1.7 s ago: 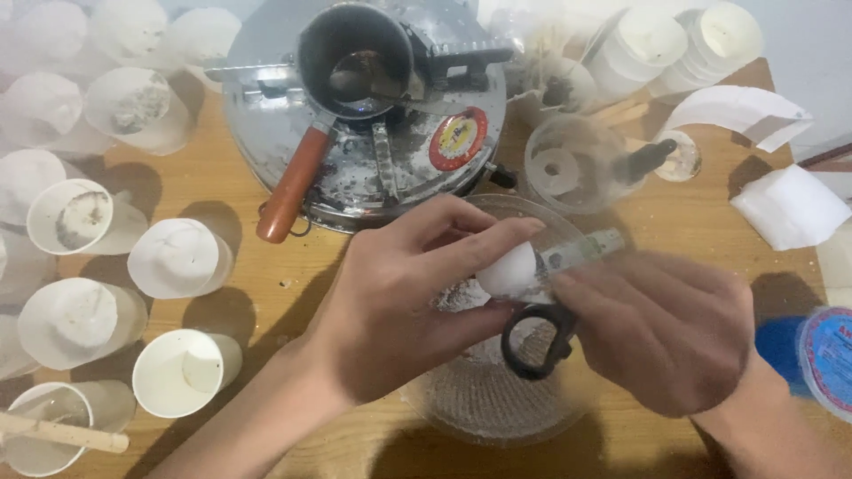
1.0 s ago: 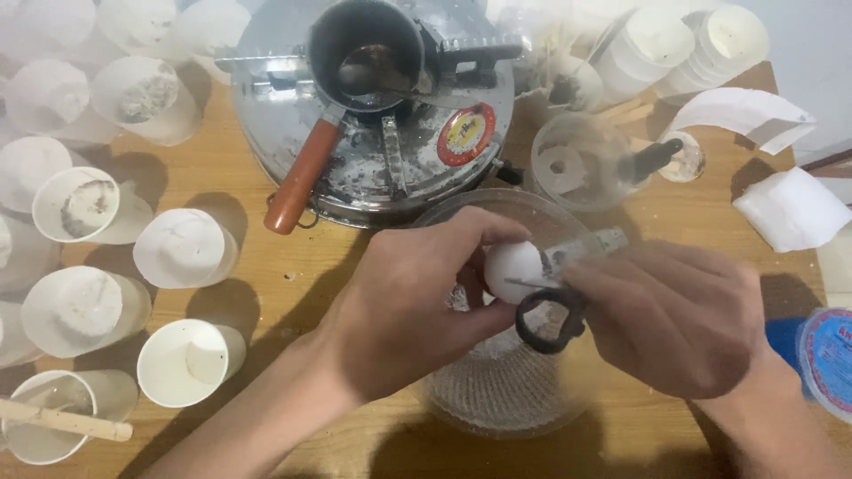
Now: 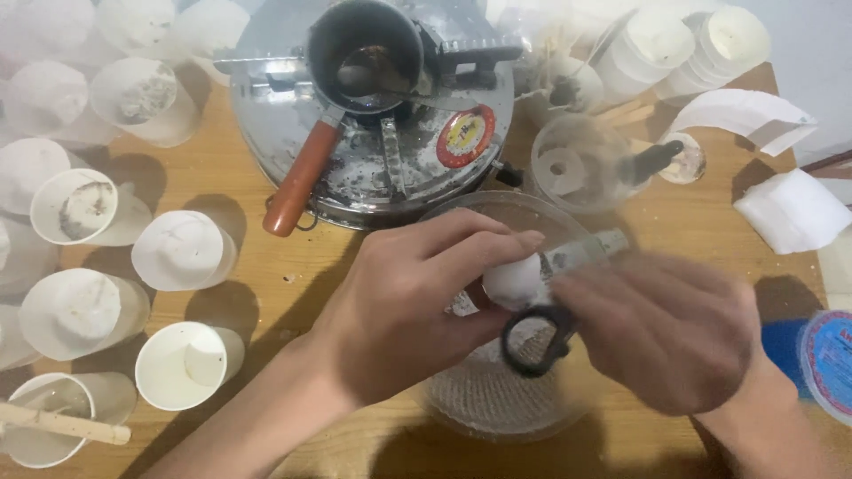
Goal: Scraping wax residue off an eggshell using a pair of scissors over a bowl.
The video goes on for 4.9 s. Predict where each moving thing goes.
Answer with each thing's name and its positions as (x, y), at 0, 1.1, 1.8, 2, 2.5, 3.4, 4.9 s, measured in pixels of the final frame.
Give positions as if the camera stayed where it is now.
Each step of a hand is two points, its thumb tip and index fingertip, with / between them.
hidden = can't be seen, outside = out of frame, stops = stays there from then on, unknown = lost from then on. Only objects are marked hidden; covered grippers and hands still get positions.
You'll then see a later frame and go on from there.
white wax-covered egg: (514, 281) (515, 282) (520, 265) (524, 276) (533, 301) (533, 308) (516, 287)
black-handled scissors: (559, 317) (558, 316) (658, 237) (628, 250) (601, 280) (599, 271) (580, 272)
left hand: (531, 293)/(531, 243) (530, 296)/(534, 242) (548, 316)/(535, 241) (547, 326)/(541, 253) (556, 346)/(553, 272) (554, 348)/(550, 287) (549, 335)/(552, 251)
right hand: (593, 305)/(565, 287) (593, 308)/(564, 282) (642, 253)/(643, 259) (612, 271)/(615, 281) (580, 306)/(591, 277) (587, 292)/(601, 273) (568, 295)/(579, 264)

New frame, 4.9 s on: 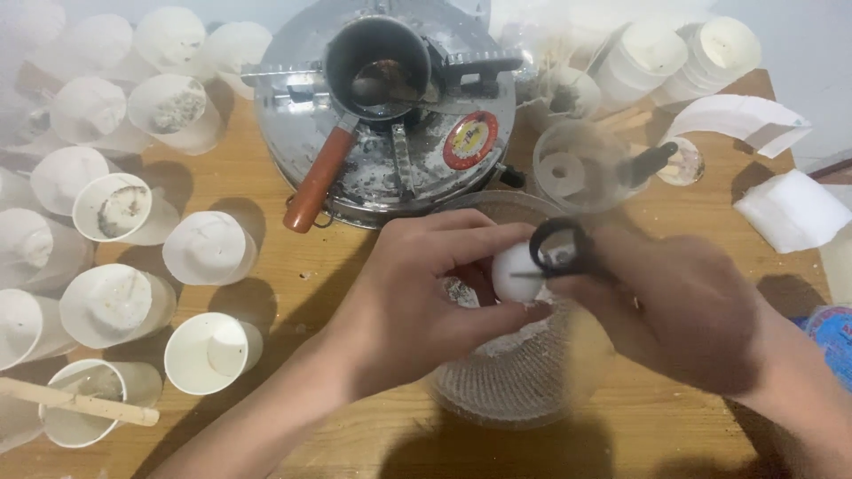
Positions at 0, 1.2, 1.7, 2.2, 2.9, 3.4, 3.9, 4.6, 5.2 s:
white wax-covered egg: (516, 274) (528, 279) (533, 294) (527, 276) (528, 291) (531, 307) (525, 303) (515, 295) (506, 299)
black-handled scissors: (580, 267) (584, 273) (592, 262) (596, 279) (595, 268) (597, 276) (597, 268) (576, 291) (597, 288)
left hand: (547, 317)/(549, 240) (555, 327)/(551, 254) (551, 332)/(558, 263) (558, 329)/(556, 237) (551, 326)/(555, 264) (536, 334)/(551, 274) (531, 336)/(545, 280) (523, 332)/(528, 292) (525, 333)/(530, 282)
right hand: (570, 289)/(579, 260) (571, 296)/(597, 272) (580, 287)/(588, 246) (582, 295)/(598, 261) (578, 289)/(597, 265) (578, 293)/(598, 269) (578, 288)/(589, 259) (562, 311)/(579, 283) (579, 308)/(578, 277)

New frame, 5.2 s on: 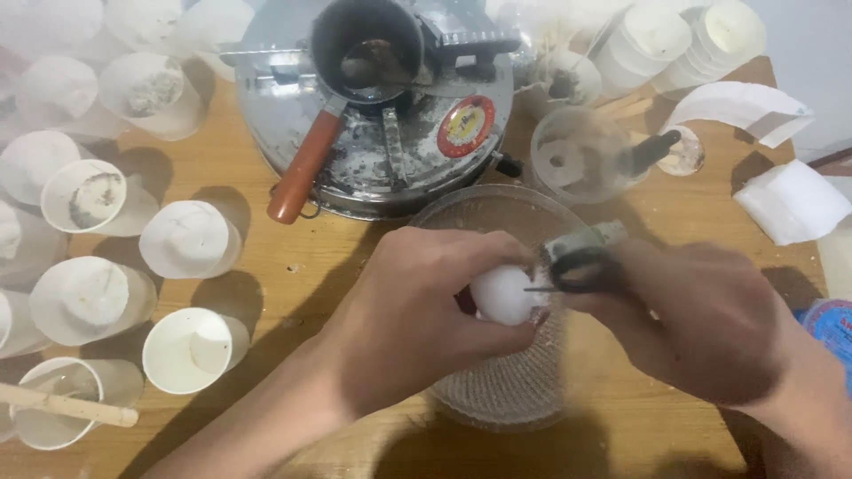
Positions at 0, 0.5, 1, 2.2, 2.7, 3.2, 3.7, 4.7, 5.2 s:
white wax-covered egg: (503, 294) (521, 312) (523, 311) (500, 287) (520, 277) (529, 290) (531, 300) (540, 300) (543, 297)
black-handled scissors: (596, 282) (597, 272) (593, 298) (621, 265) (627, 261) (588, 300) (594, 288) (595, 278) (591, 299)
left hand: (522, 330)/(528, 276) (540, 346)/(536, 299) (533, 356)/(543, 309) (563, 313)/(522, 299) (553, 323)/(545, 279) (555, 322)/(549, 289) (556, 323)/(547, 285) (559, 322)/(554, 280) (558, 320)/(558, 268)
right hand: (577, 302)/(577, 270) (578, 289)/(584, 264) (570, 317)/(568, 285) (594, 276)/(598, 267) (600, 271)/(607, 260) (569, 314)/(576, 282) (577, 304)/(618, 291) (577, 300)/(606, 279) (573, 313)/(584, 282)

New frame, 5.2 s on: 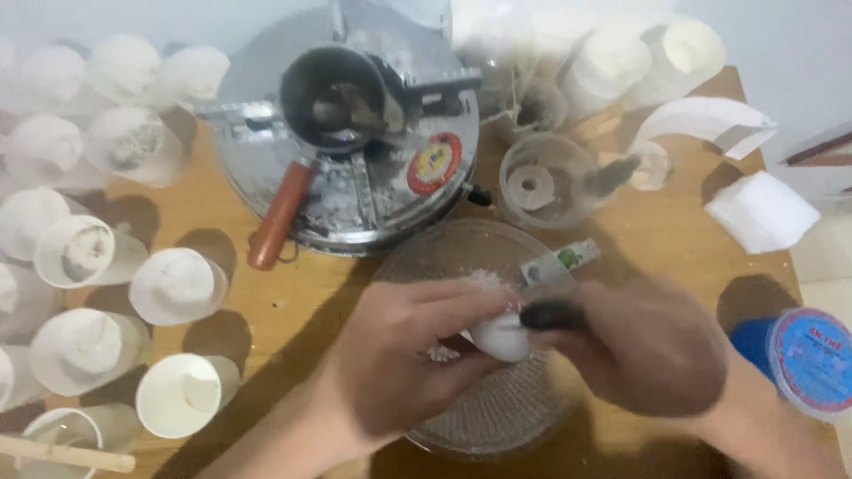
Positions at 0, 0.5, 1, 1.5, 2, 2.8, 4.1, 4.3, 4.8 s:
white wax-covered egg: (501, 334) (492, 329) (496, 313) (490, 335) (485, 338) (482, 331) (484, 348) (474, 336) (481, 341)
black-handled scissors: (562, 319) (564, 379) (604, 380) (556, 338) (555, 343) (556, 365) (587, 319) stops
left hand: (515, 356)/(514, 306) (515, 373)/(513, 292) (532, 349)/(498, 280) (515, 353)/(481, 302) (516, 348)/(471, 304) (507, 345)/(465, 300) (531, 381)/(488, 328) (515, 365)/(487, 305) (526, 376)/(498, 318)
right hand: (545, 334)/(555, 302) (572, 364)/(559, 345) (578, 391)/(573, 374) (560, 371)/(580, 377) (546, 375)/(580, 390) (550, 389)/(569, 383) (572, 334)/(580, 410) stops

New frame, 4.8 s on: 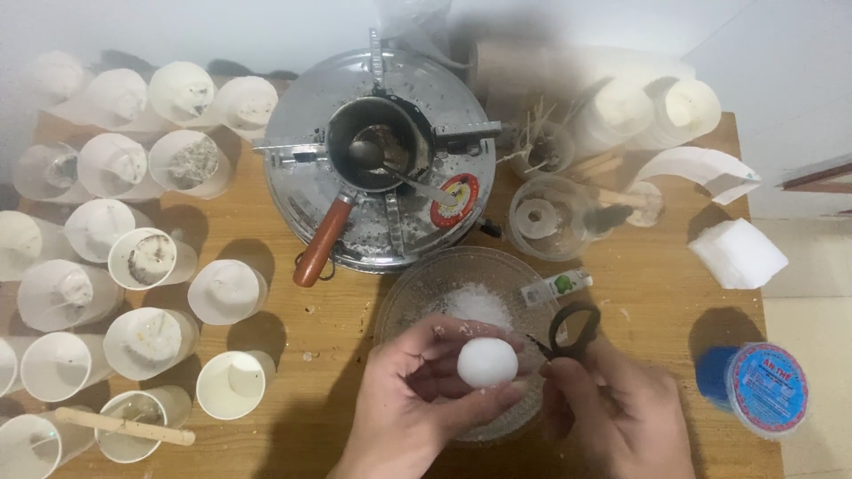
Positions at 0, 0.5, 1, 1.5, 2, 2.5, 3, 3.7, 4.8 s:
black-handled scissors: (570, 351) (560, 361) (534, 379) (542, 358) (555, 360) (535, 371) (544, 350) (551, 352) (543, 356)
left hand: (520, 394)/(501, 345) (505, 364)/(488, 306) (503, 380)/(487, 329) (505, 399)/(504, 364) (505, 395)/(497, 353) (492, 380)/(480, 336) (498, 378)/(480, 342) (494, 376)/(474, 335) (484, 374)/(466, 340)
right hand: (557, 361)/(562, 420) (555, 373)/(557, 410) (528, 390)/(533, 383) (534, 372)/(548, 381) (538, 372)/(545, 388) (535, 387)/(545, 370) (539, 372)/(569, 369) (543, 376)/(578, 381) (535, 379)/(562, 373)

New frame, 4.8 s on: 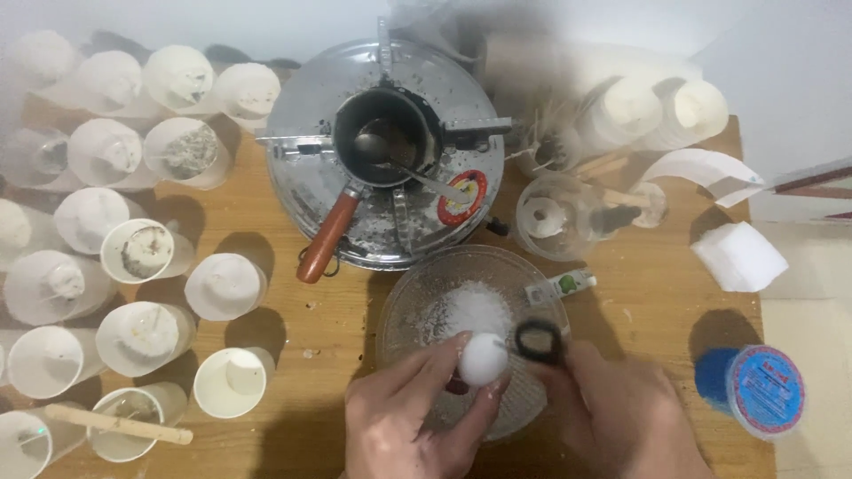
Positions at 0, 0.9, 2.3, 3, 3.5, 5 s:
black-handled scissors: (546, 355) (564, 349) (526, 385) (535, 378) (526, 374) (563, 352)
left hand: (494, 376)/(477, 340) (502, 379)/(479, 339) (497, 374)/(480, 330) (501, 370)/(478, 333) (497, 369)/(473, 331) (509, 387)/(497, 338)
right hand: (537, 378)/(564, 372) (552, 364)/(558, 415) (522, 397)/(548, 391) (530, 393)/(560, 390) (522, 393)/(543, 378) (548, 375)/(576, 374)

